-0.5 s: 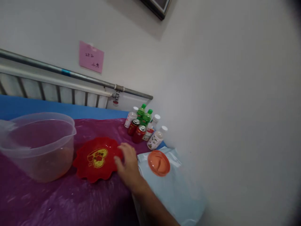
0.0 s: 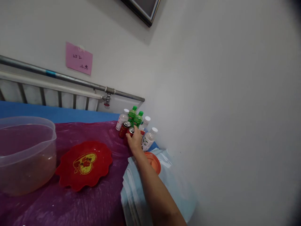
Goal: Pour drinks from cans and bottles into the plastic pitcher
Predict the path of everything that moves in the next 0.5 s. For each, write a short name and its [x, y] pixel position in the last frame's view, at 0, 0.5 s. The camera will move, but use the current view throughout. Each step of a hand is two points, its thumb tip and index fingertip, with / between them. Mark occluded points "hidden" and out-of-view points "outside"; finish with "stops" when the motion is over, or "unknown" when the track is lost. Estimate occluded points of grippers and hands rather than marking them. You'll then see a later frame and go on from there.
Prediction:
red drink can with yellow lettering: [132, 134] [33, 173]
right hand: [128, 133]/[133, 125] [52, 166]/[71, 129]

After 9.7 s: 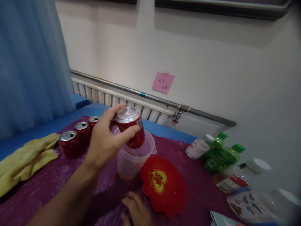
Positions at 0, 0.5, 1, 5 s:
red drink can with yellow lettering: [131, 127] [127, 132] [119, 127] [38, 191]
clear bottle with pink floral label: [198, 148] [198, 148] [198, 148] outside
left hand: [137, 125]/[126, 105] [137, 125]/[126, 108] [128, 121]/[116, 105] unknown
right hand: [125, 216]/[119, 200] [127, 213]/[119, 201] [128, 215]/[119, 202] [163, 195]/[162, 165]

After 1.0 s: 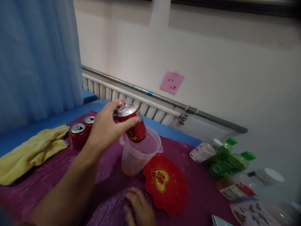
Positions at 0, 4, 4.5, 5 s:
red drink can with yellow lettering: [133, 123] [59, 174] stops
clear bottle with pink floral label: [205, 151] [121, 225] [119, 151] [118, 117]
right hand: [130, 209]/[122, 195] [175, 191]/[173, 163] [186, 179]/[181, 166] [181, 183]/[176, 173]

